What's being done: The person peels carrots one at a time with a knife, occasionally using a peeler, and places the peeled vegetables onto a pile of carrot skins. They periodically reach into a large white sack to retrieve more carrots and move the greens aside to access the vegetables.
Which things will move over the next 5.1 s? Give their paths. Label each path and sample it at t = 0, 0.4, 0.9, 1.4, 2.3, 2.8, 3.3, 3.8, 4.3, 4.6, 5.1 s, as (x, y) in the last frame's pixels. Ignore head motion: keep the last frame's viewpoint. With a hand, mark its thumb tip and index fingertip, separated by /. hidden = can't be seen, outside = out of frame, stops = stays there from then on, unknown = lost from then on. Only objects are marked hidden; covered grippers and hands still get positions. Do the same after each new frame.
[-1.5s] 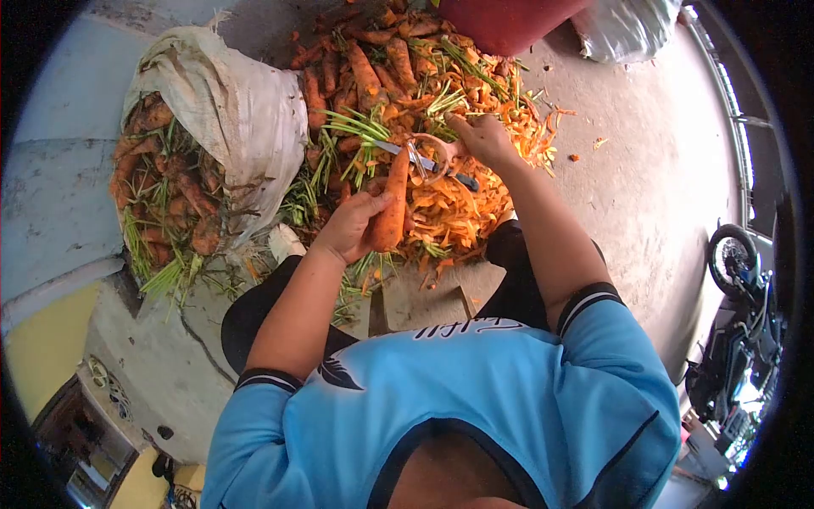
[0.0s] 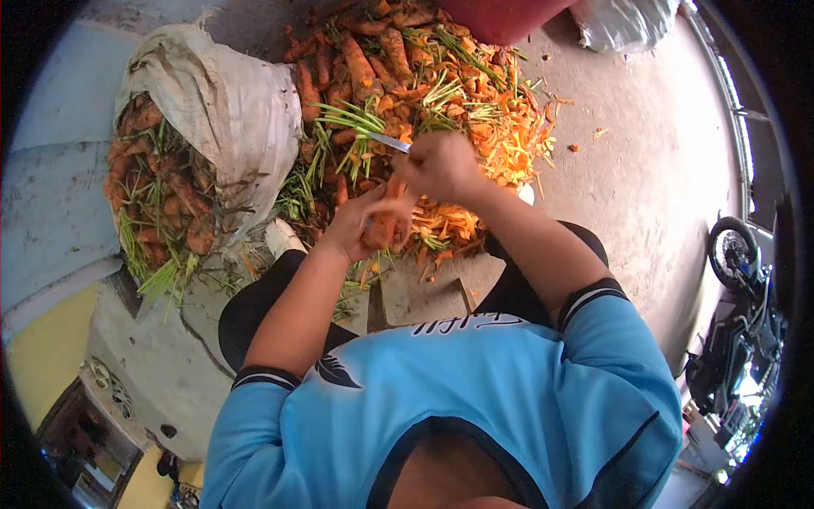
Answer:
pink vegetable peeler: (393, 211) (401, 193) (391, 215) (399, 166) (414, 159) (421, 155) (431, 137) (436, 132) (419, 149) (437, 138) (430, 135)
right hand: (402, 165)/(419, 164) (408, 153)/(426, 153) (397, 164)/(406, 163) (422, 129)/(437, 137) (422, 126)/(441, 134) (442, 116)/(456, 125) (451, 119)/(472, 128) (445, 117)/(465, 126) (433, 116)/(450, 129) (453, 116)/(475, 131) (444, 113)/(463, 125)

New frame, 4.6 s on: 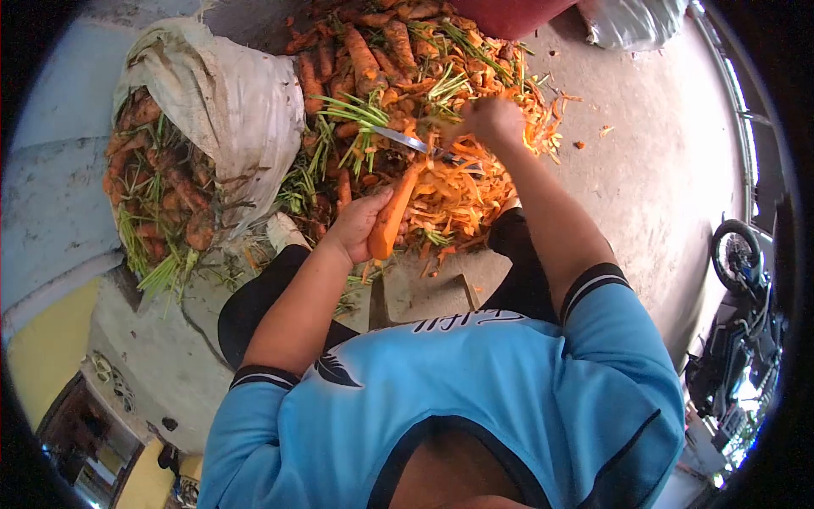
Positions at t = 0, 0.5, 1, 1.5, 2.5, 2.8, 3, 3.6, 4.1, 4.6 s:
pink vegetable peeler: (443, 134) (435, 130) (404, 175) (400, 199) (439, 136) (401, 187) (419, 149) (428, 147) (433, 136) (422, 144)
right hand: (459, 111)/(481, 127) (450, 108)/(470, 121) (415, 135)/(429, 141) (406, 154)/(421, 152) (454, 109)/(478, 123) (417, 142)/(438, 146) (433, 119)/(451, 130) (441, 122)/(461, 131) (443, 114)/(469, 126) (430, 117)/(457, 128)

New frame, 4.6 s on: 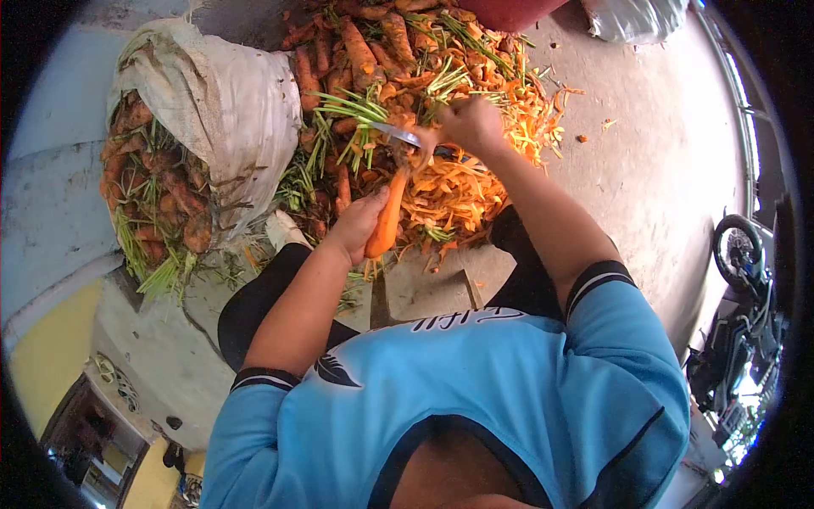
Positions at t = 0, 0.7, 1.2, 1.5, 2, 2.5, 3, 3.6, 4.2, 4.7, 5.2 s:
single tapered carrot: (387, 216) (381, 204) (375, 200) (386, 196) (393, 182) (386, 187) (365, 200) (368, 199) (370, 178) (384, 173) (391, 187)
pink vegetable peeler: (421, 143) (412, 118) (424, 131) stops
dark-handled kitchen knife: (413, 140) (413, 140) (400, 117) (385, 148) (392, 148) (404, 150) (350, 169) (342, 175) (361, 146) (381, 128) (373, 150)
left hand: (383, 187)/(398, 194) (393, 195)/(401, 189) (386, 188)/(394, 177) (399, 193)/(402, 176) (403, 194)/(395, 171) (396, 205)/(376, 165) (360, 167)/(379, 172) (361, 164)/(374, 167) (365, 161)/(379, 159) (395, 194)/(381, 179) (401, 214)/(386, 195)
right hand: (430, 113)/(458, 124) (448, 154)/(450, 138) (421, 148)/(430, 143) (402, 169)/(418, 184) (400, 160)/(422, 181) (434, 163)/(447, 161) (376, 212)/(403, 188) (373, 230)/(398, 191) (383, 186)/(407, 177) (394, 180)/(415, 171) (399, 200)/(420, 172)

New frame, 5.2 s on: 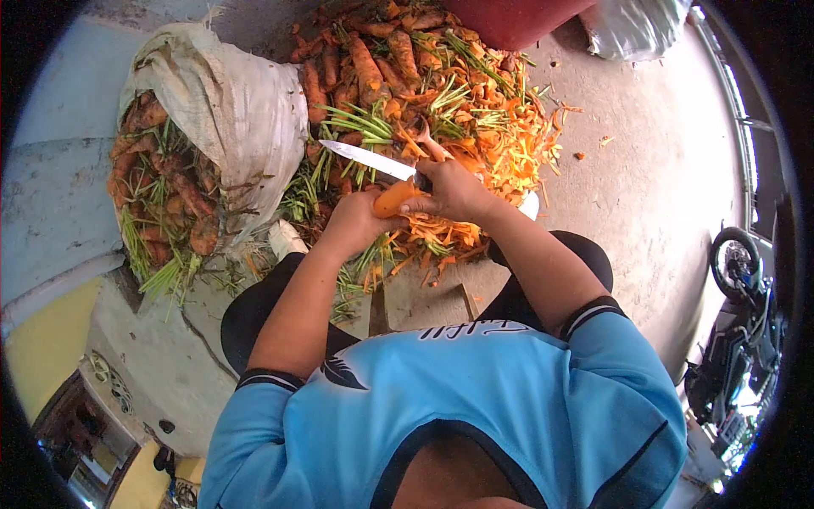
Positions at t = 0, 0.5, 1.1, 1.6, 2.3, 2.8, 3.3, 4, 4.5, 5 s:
single tapered carrot: (394, 199) (393, 190) (391, 192) (387, 177) (464, 61) hidden hidden hidden hidden hidden
dark-handled kitchen knife: (379, 163) (388, 134) (376, 158) (403, 114) (517, 82) (470, 154) (440, 139) (378, 175) (385, 164) (391, 138)
forked carrot with green stems: hidden hidden hidden hidden (339, 212) (339, 212) (345, 201) (354, 185) (369, 181) (381, 156)
left hand: (404, 225)/(389, 206) (408, 212)/(400, 214) (416, 216)/(410, 210) (397, 199)/(380, 190) (333, 160)/(349, 168) (294, 175)/(298, 181) (347, 213)/(334, 213) (349, 183)/(349, 184) (384, 185)/(379, 164) (406, 201)/(389, 164)
right hand: (402, 211)/(422, 185) (406, 159)/(405, 178) (399, 200)/(426, 184) (412, 152)/(421, 153) (499, 43)/(477, 54) (451, 124)/(440, 143) (446, 169)/(447, 175) (403, 214)/(416, 196) (397, 218)/(411, 200) (404, 182)/(427, 138)

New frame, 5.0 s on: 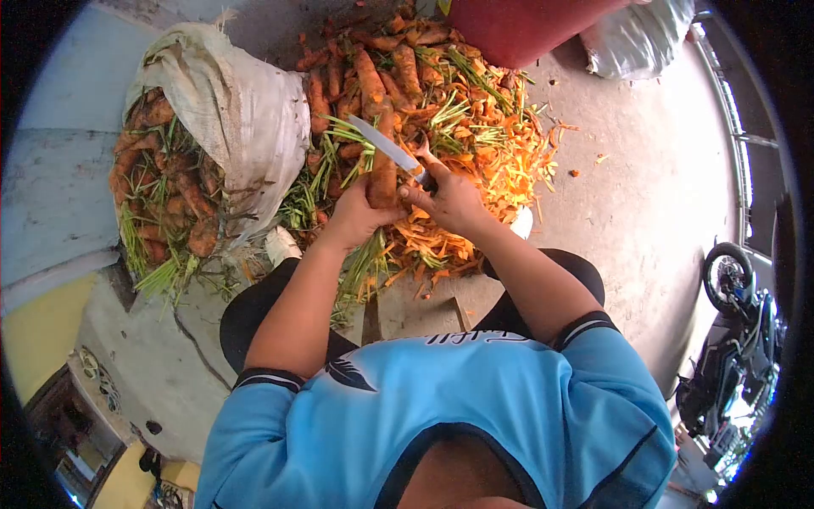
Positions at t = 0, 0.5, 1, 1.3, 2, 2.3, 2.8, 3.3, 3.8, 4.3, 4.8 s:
dark-handled kitchen knife: (393, 151) (380, 168) (386, 154) (393, 170) (368, 182) (365, 186) (483, 171) (370, 183) (455, 164) (368, 174) (404, 161)
forked carrot with green stems: (383, 168) (404, 171) (381, 177) (393, 177) (394, 162) (391, 165) (398, 180) (388, 175) (392, 180) (378, 174) (357, 174)
left hand: (405, 213)/(389, 177) (402, 205)/(382, 181) (365, 174)/(376, 162) (395, 202)/(388, 169) (390, 206)/(393, 171) (391, 204)/(392, 179) (381, 217)/(391, 189) (383, 201)/(373, 180) (382, 206)/(376, 189) (356, 188)/(373, 181) (337, 183)/(359, 180)
right hand: (404, 194)/(427, 153) (401, 197)/(421, 195) (415, 194)/(421, 180) (413, 198)/(422, 187) (409, 208)/(423, 200) (411, 210)/(422, 200) (483, 179)/(489, 179) (405, 195)/(414, 201) (472, 175)/(474, 164) (408, 186)/(421, 182) (431, 177)/(447, 172)

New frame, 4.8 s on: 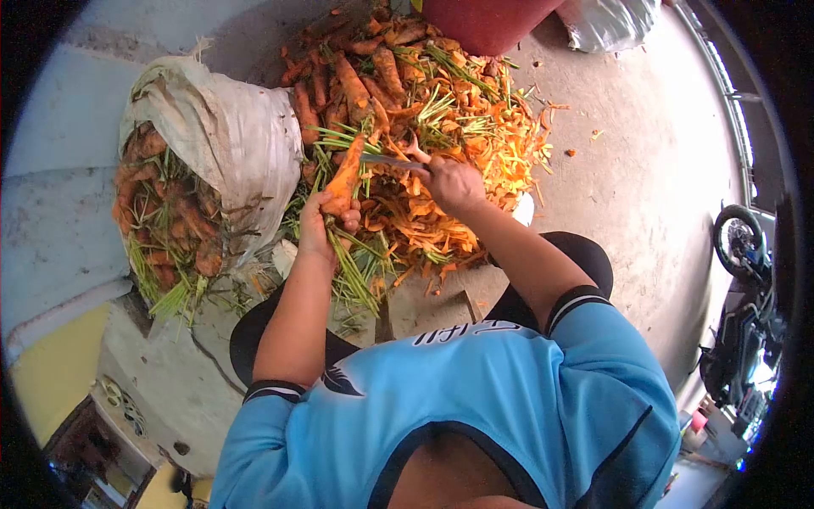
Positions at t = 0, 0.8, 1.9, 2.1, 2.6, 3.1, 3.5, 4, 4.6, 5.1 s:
dark-handled kitchen knife: (392, 162) (409, 118) (389, 144) (374, 118) (366, 123) (378, 121) (342, 145) (368, 143) (345, 174) (342, 171)
forked carrot with green stems: (345, 179) (378, 187) (360, 194) (360, 194) (370, 199) (371, 185) (365, 190) (364, 190) (372, 186) (369, 183)
left hand: (327, 191)/(349, 185) (356, 191)/(367, 186) (374, 221)/(357, 184) (377, 222)/(359, 183) (382, 226)/(364, 178) (376, 205)/(367, 183) (384, 215)/(384, 201) (348, 178)/(370, 182) (351, 183)/(373, 184) (346, 182)/(366, 180)
right hand: (419, 173)/(435, 166) (434, 136)/(443, 164) (412, 151)/(426, 174) (403, 149)/(409, 175) (389, 181)/(385, 184) (399, 157)/(390, 163) (381, 184)/(378, 186) (380, 189)/(387, 182) (369, 216)/(384, 205) (366, 215)/(385, 212)

